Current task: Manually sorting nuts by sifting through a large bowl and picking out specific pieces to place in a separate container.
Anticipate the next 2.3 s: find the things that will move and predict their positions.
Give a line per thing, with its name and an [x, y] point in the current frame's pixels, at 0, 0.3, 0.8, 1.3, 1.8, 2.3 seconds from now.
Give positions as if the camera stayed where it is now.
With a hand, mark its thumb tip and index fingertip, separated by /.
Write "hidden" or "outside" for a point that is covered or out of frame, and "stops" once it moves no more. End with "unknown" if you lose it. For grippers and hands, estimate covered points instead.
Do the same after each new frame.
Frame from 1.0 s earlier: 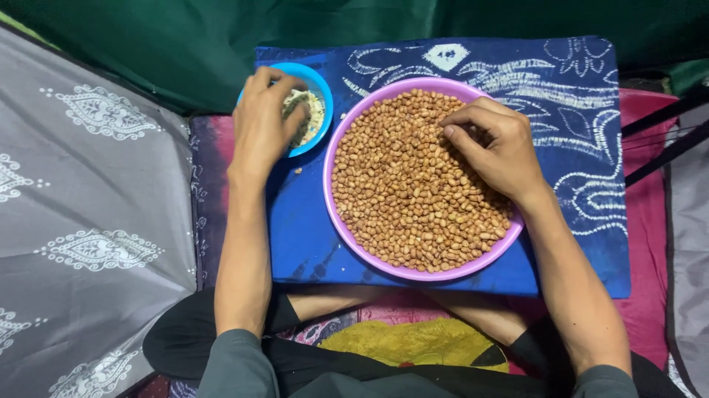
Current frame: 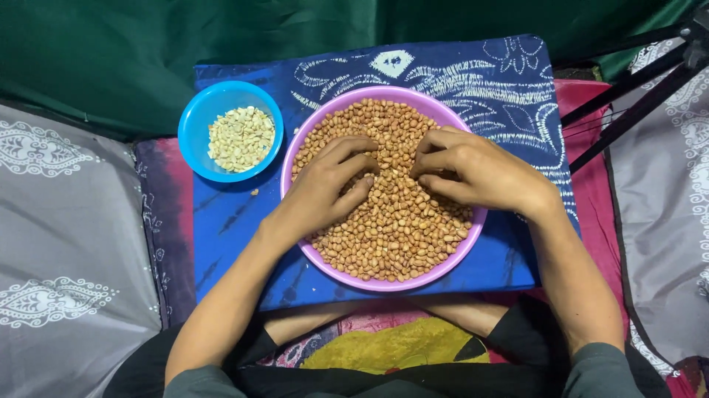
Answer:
small pale nut piece: hidden hidden hidden [391, 166] [370, 153] [235, 103]
left hand: [373, 182]/[380, 170] [371, 180]/[376, 171] [372, 178]/[378, 170] [375, 177]/[382, 166] [378, 161]/[364, 139] [234, 104]/[238, 99]
right hand: [426, 181]/[418, 176] [408, 179]/[400, 175] [405, 178]/[399, 173] [396, 169]/[396, 164] [383, 160]/[373, 155] [408, 142]/[402, 135]

